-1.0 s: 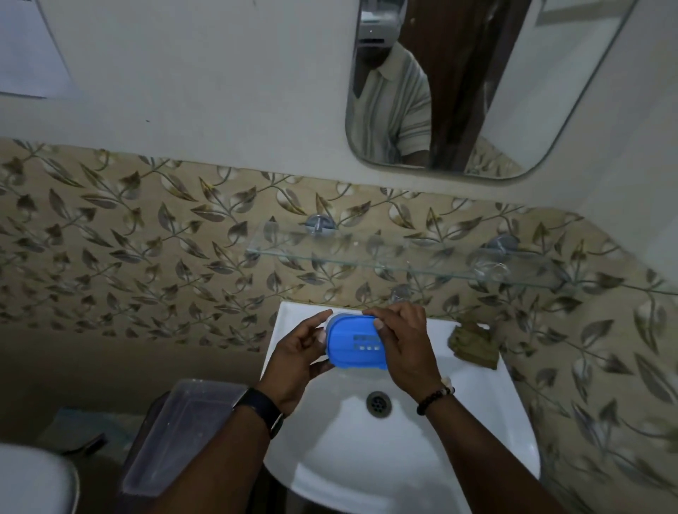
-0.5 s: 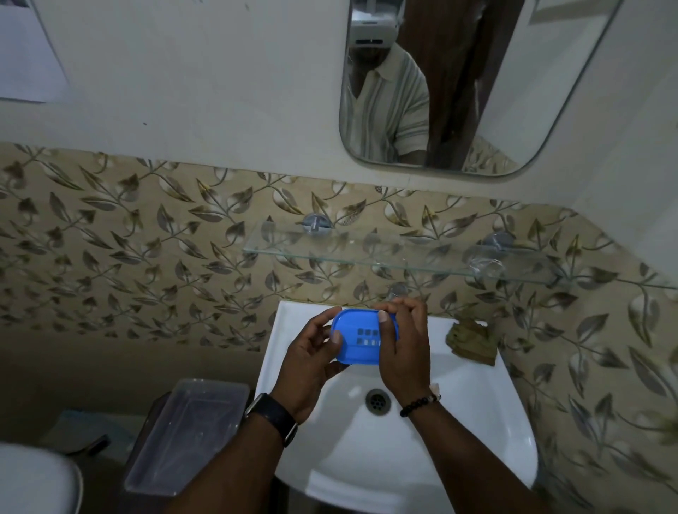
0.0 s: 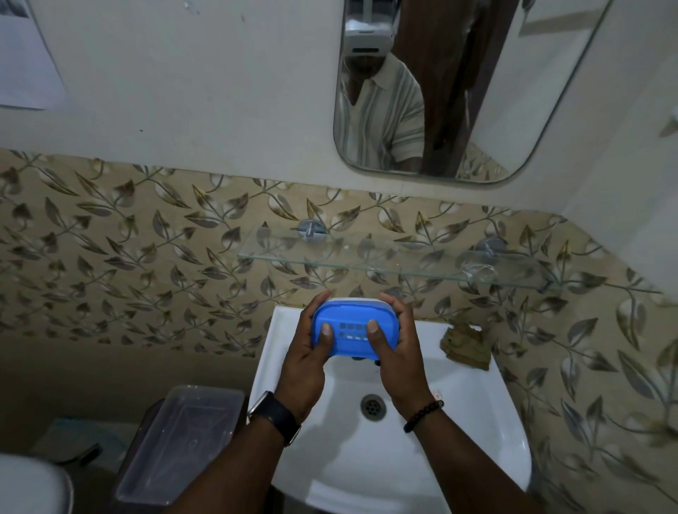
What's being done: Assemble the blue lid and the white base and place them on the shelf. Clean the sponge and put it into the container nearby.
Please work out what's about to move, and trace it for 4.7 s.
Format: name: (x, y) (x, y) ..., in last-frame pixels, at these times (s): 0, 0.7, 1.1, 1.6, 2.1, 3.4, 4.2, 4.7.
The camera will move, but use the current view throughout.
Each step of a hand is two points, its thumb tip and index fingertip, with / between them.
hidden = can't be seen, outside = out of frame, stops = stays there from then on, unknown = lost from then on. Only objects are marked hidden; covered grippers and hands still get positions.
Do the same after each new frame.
blue and white soap case: (355, 327) (355, 323) (361, 319) (370, 321) (364, 321) (413, 234) (414, 247) (414, 247)
left hand: (332, 321)/(331, 294) (326, 313)/(314, 281) (355, 317)/(344, 295) (366, 329)/(357, 288) (356, 323)/(338, 281) (405, 248)/(386, 214) (434, 321)/(441, 307) (456, 356)/(463, 325)
right hand: (371, 322)/(380, 298) (366, 331)/(378, 301) (379, 327)/(375, 302) (384, 327)/(373, 300) (373, 342)/(367, 303) (425, 252)/(435, 223) (456, 310)/(457, 295) (471, 353)/(478, 317)

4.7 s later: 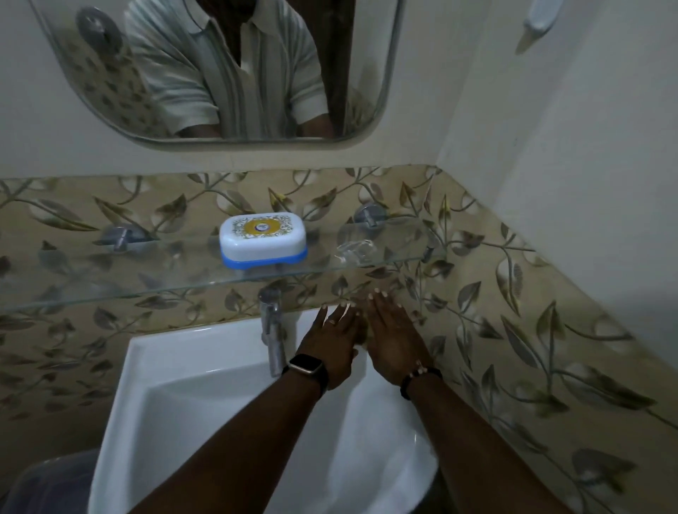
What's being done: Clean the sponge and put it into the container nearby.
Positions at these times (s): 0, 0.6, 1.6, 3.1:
olive-brown sponge: hidden (373, 310) outside (19, 507)
left hand: (355, 345)/(359, 307) (359, 333)/(367, 328) outside outside
right hand: (371, 337)/(372, 296) (380, 341)/(374, 331) (48, 369)/(30, 363) outside

